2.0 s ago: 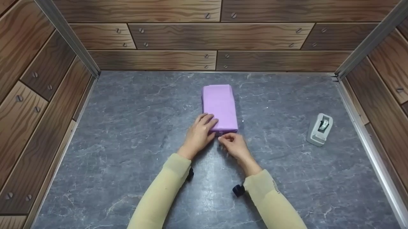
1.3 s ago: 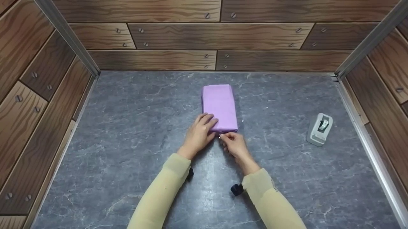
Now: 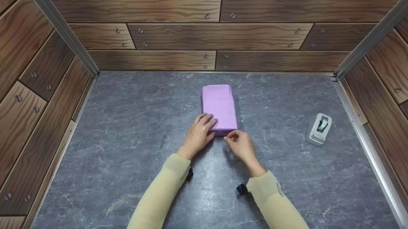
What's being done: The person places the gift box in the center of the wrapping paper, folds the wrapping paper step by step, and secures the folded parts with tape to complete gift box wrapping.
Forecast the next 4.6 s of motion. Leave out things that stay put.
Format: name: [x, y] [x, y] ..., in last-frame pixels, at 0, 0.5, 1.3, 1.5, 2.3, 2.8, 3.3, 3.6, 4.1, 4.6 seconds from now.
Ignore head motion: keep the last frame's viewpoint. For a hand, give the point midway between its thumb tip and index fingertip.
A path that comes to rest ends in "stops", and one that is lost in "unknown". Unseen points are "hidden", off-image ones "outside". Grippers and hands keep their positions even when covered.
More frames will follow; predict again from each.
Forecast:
left hand: [222, 129] [221, 128] [222, 129] [222, 129] [221, 129] [221, 127] [210, 114] stops
right hand: [232, 140] [230, 132] [229, 129] [229, 129] [229, 127] [237, 120] [241, 113] [239, 115] [240, 116] [243, 121]

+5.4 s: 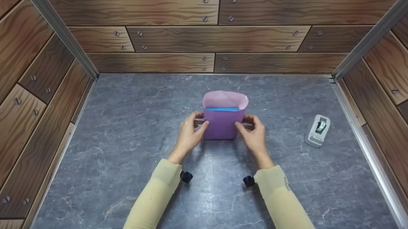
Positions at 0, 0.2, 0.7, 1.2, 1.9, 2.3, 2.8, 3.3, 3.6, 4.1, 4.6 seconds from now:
left hand: [213, 121] [213, 121] [213, 120] [213, 118] stops
right hand: [244, 123] [245, 121] [244, 119] [244, 117] [244, 117] [243, 115] stops

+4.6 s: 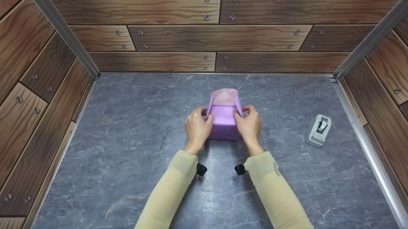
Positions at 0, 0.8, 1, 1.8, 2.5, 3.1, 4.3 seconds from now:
right hand: [243, 113] [247, 118] [246, 117] [248, 117] [248, 118] [248, 112] [249, 104]

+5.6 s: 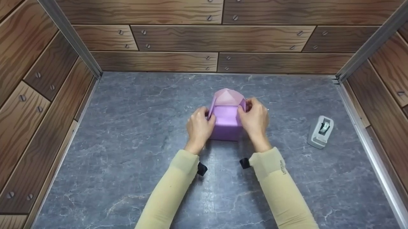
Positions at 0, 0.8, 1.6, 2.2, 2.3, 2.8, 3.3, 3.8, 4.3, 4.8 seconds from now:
right hand: [247, 108] [248, 112] [251, 116] [251, 107] [251, 105] [249, 110] [248, 116] [238, 121] [232, 123] [225, 122]

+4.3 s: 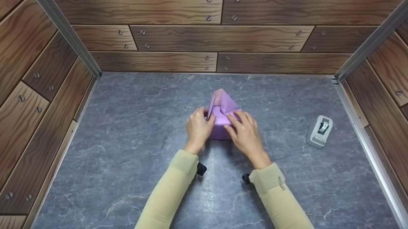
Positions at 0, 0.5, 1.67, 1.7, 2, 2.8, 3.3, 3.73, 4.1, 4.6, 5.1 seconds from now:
right hand: [231, 123] [224, 122] [235, 125] [234, 125] [228, 123] [244, 111] [240, 112] [240, 111] [240, 110] stops

